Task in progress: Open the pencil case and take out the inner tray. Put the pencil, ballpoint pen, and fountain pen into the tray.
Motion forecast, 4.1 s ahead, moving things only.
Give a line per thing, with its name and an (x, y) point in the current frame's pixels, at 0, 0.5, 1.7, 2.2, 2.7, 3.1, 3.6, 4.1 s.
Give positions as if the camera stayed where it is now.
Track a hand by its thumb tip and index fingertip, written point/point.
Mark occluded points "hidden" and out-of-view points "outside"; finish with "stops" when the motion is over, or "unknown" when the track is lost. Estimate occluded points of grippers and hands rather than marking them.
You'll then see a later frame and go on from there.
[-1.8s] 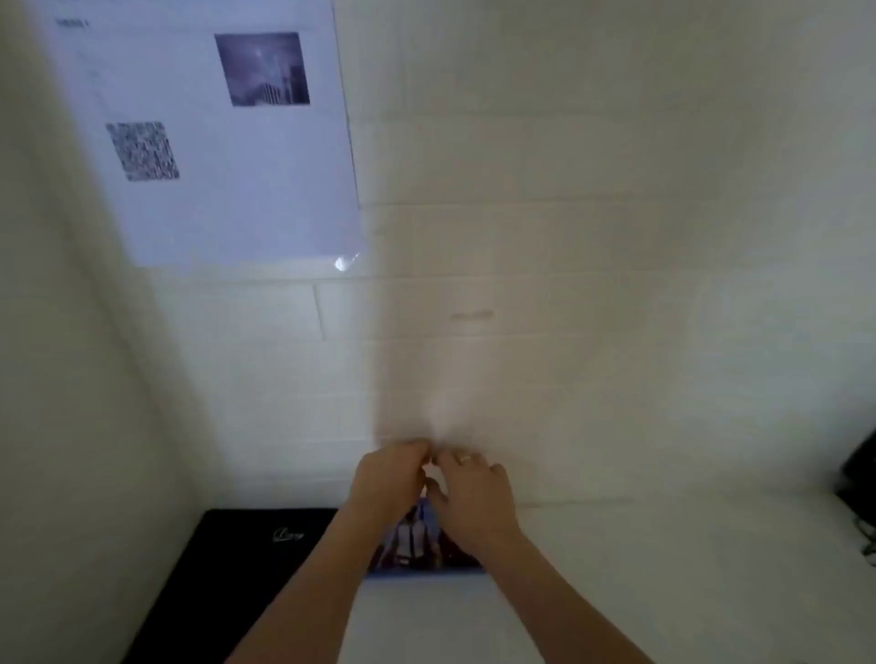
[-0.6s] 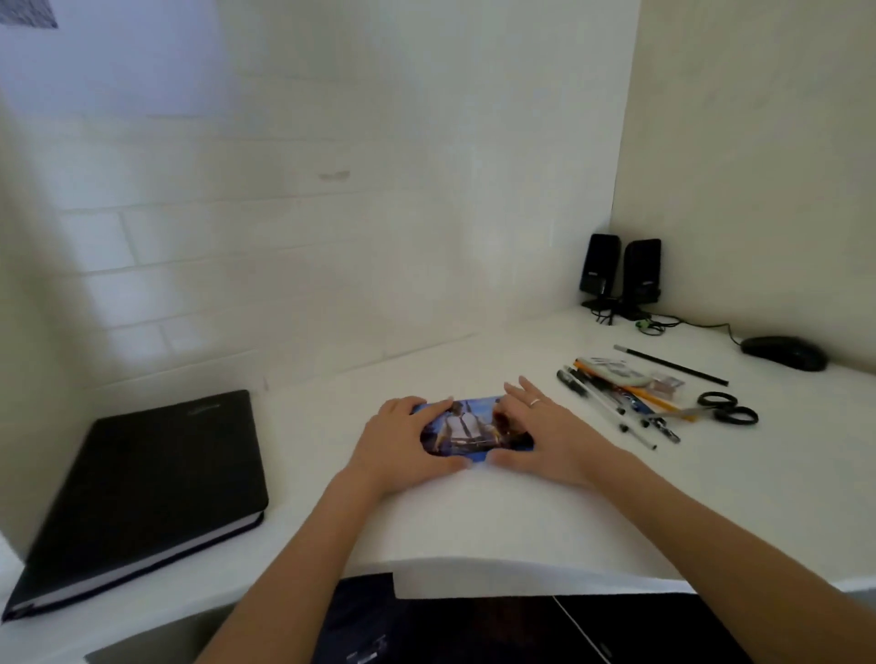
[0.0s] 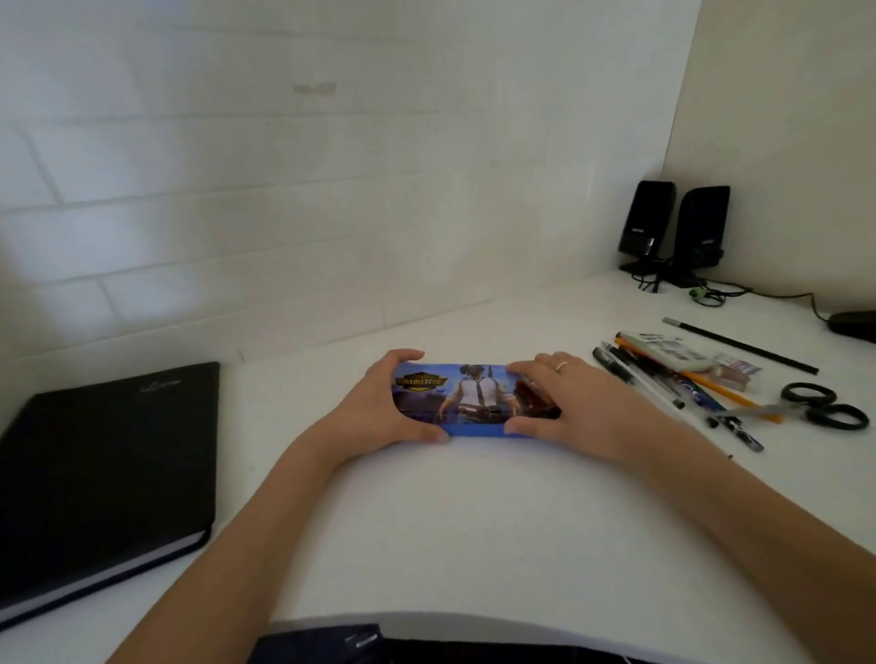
blue tin pencil case: (472, 398) (499, 410) (507, 392) (500, 404) (474, 363) (488, 354) (493, 346) (493, 346)
blue inner tray: hidden (488, 400) (490, 394) (495, 349) (507, 434) (526, 437) (546, 440) (597, 448)
orange pencil: (701, 381) (701, 381) (701, 381) (701, 381) (701, 381) (674, 364) (650, 349) (668, 340)
left hand: (448, 440)/(427, 354) (450, 434)/(417, 337) (464, 433)/(419, 346) (461, 435)/(416, 349) (417, 388)/(405, 397) (431, 383)/(423, 381) (469, 413)/(476, 412) (523, 402)/(524, 402)
right hand: (502, 421)/(505, 360) (523, 372)/(533, 345) (507, 413)/(503, 414) (519, 390)/(533, 384) (538, 467)/(547, 457) (596, 365)/(600, 369) (694, 363)/(685, 357) (676, 342)/(680, 350)

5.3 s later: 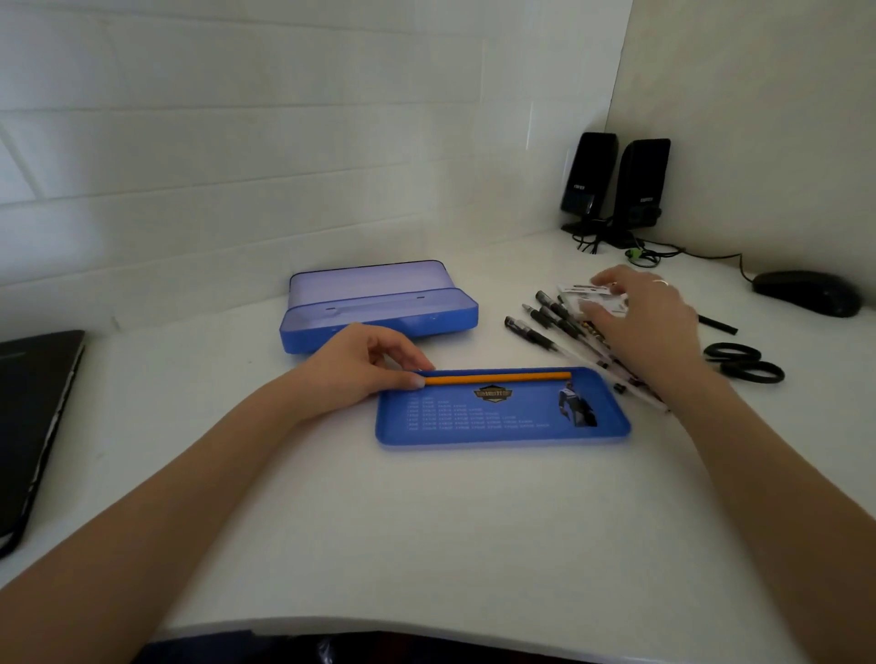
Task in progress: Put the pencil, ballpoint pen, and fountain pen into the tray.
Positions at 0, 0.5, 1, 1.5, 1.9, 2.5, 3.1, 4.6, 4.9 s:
pink sticky note pad: (591, 298) (574, 291) (507, 253) (460, 289) stops
green pencil: hidden hidden hidden (616, 355) (596, 342) (571, 325) (473, 362) (492, 380) (492, 380)
blue patterned pencil: (626, 378) (626, 378) (626, 378) (626, 378) hidden hidden hidden (585, 336) (548, 298)
right hand: (581, 296)/(589, 280) (567, 298)/(592, 307) (538, 241)/(529, 239) (505, 275)/(498, 278) (541, 294)/(526, 290) (563, 331)/(576, 330) (475, 357)/(464, 362) (593, 334)/(593, 338) (547, 297)/(543, 298)

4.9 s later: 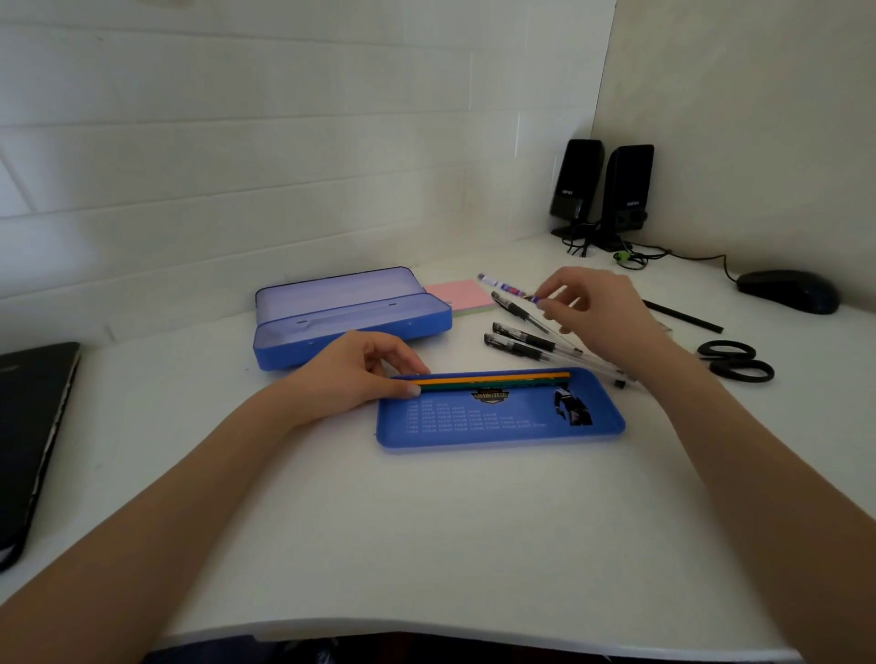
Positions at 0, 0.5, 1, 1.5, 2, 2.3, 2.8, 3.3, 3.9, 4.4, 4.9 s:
blue patterned pencil: (539, 301) (484, 385) (459, 391) (492, 389) stops
black pencil: (658, 308) (658, 308) (658, 308) (658, 308) (636, 311) (632, 316) (533, 328) (473, 393) (494, 395) stops
uncapped clear pen with black grip: hidden hidden hidden hidden hidden hidden hidden hidden (568, 352) (567, 351) (511, 360)
right hand: (538, 300)/(534, 301) (491, 378)/(478, 378) (456, 393)/(464, 389) (631, 301)/(633, 275) (646, 313)/(637, 314) (627, 318)/(619, 320) (520, 324)/(511, 324) (477, 397)/(481, 393) (564, 309)/(580, 308) (551, 345)/(562, 348) (500, 366)/(505, 368)

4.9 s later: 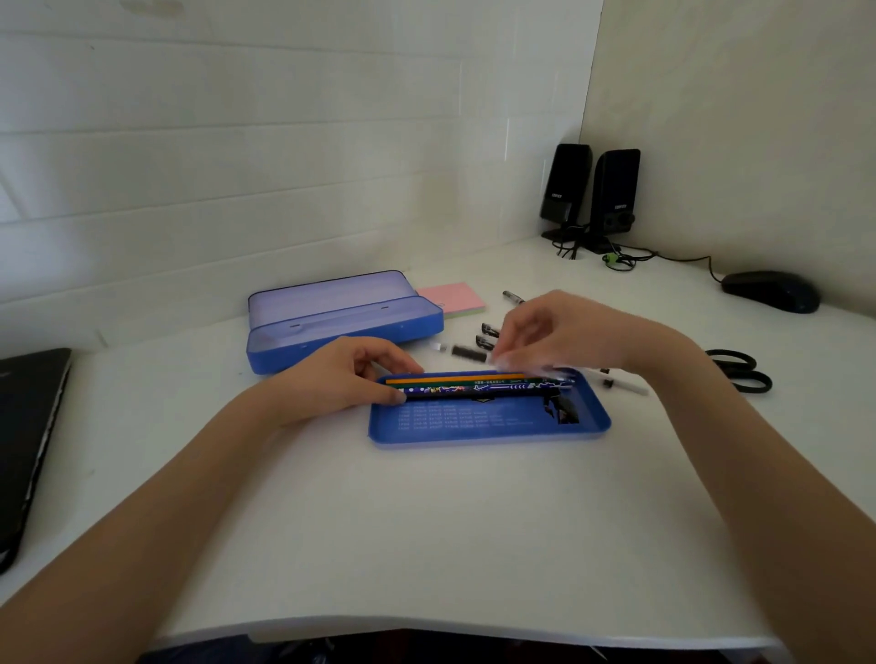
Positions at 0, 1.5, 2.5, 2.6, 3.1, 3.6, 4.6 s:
white pencil: (609, 382) (573, 366) (458, 388) (452, 397) (443, 401) (486, 405) (486, 405)
uncapped clear pen with black grip: (501, 361) (461, 404) (461, 432) (461, 432) (461, 432) (457, 427) (455, 406)
clear pen with black cap: (493, 333) (493, 333) (493, 333) (493, 333) (493, 333) (493, 333) (536, 345)
left hand: (408, 396)/(423, 374) (425, 417)/(423, 389) (422, 397)/(418, 390) (422, 405)/(416, 395) (413, 403)/(418, 376) (418, 401)/(430, 374) (422, 410)/(441, 383)
right hand: (490, 367)/(495, 369) (542, 358)/(545, 356) (453, 388)/(463, 386) (450, 397)/(465, 393) (443, 404)/(457, 397) (442, 425)/(449, 418) (529, 325)/(532, 328)

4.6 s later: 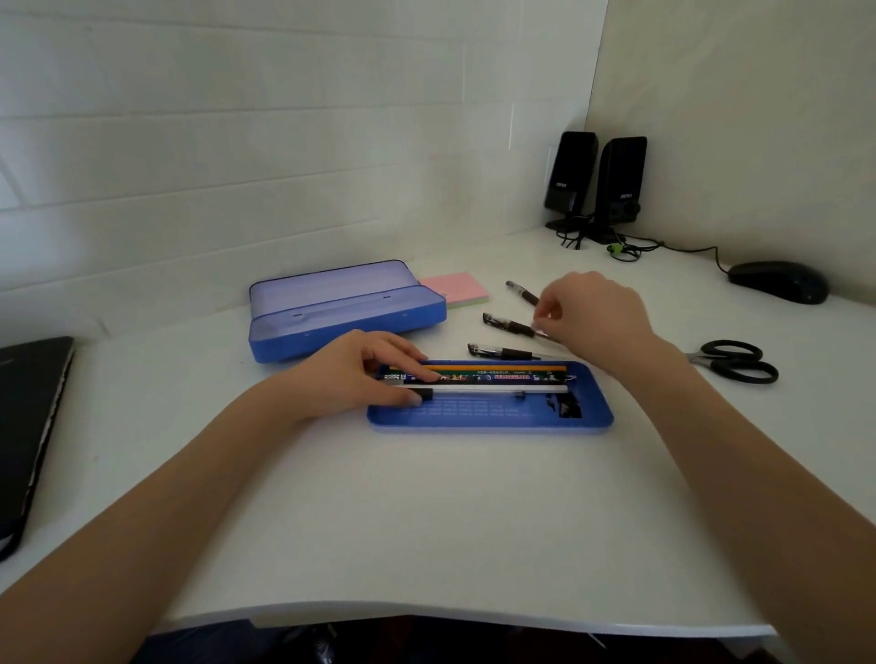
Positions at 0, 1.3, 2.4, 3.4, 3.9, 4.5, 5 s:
blue inner tray: (490, 396) (489, 396) (489, 397) (489, 398) (490, 399) (487, 416) (488, 395)
clear pen with black cap: (539, 334) (462, 413) stops
clear pen with black cap: (530, 297) (530, 297) (470, 385) (460, 406) stops
clear pen with black cap: (537, 357) (537, 357) (537, 357) (524, 351) (465, 383) (425, 409) (458, 408)
left hand: (424, 399)/(443, 372) (415, 385)/(435, 375) (414, 410)/(441, 372) (422, 399)/(444, 377) (407, 365)/(436, 371) (411, 372)/(435, 373) (396, 344)/(418, 351)
right hand: (533, 314)/(535, 318) (526, 314)/(532, 296) (500, 389)/(490, 396) (507, 344)/(503, 342) (451, 385)/(445, 380) (422, 421)/(430, 414) (467, 410)/(441, 339)

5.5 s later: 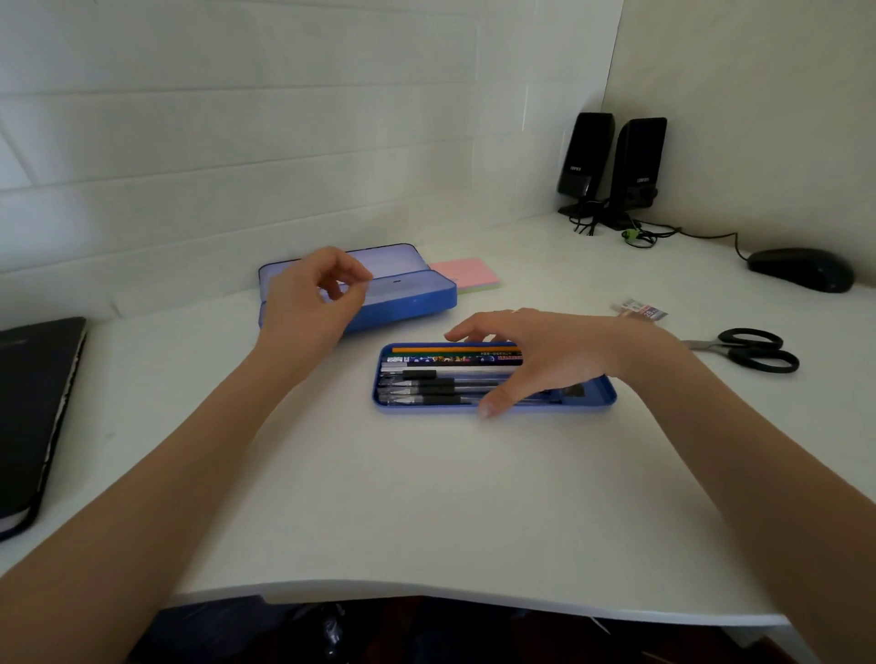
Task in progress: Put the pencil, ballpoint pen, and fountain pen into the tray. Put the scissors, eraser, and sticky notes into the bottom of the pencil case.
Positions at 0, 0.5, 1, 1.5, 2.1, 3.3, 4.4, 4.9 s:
blue tin pencil case: (364, 293) (360, 292) (377, 270) (445, 289) (452, 355) (464, 365) (444, 356) (443, 354)
blue inner tray: (493, 376) (473, 356) (457, 320) (567, 304) stops
black-handled scissors: (725, 348) (725, 348) (725, 348) (725, 348) (725, 348) (601, 325) (613, 315) (631, 306)
left hand: (360, 283)/(366, 279) (367, 316)/(372, 303) (385, 304)/(388, 284) (440, 345)/(453, 329) (401, 306)/(400, 297) (353, 329)/(371, 274) (329, 330)/(357, 284) (328, 329)/(356, 287)
right hand: (472, 408)/(444, 331) (490, 383)/(478, 303) (474, 340)/(490, 294) (562, 274)/(532, 258) (534, 286)/(553, 321) (593, 325)/(593, 327) (594, 313)/(601, 318) (550, 282)/(553, 290)

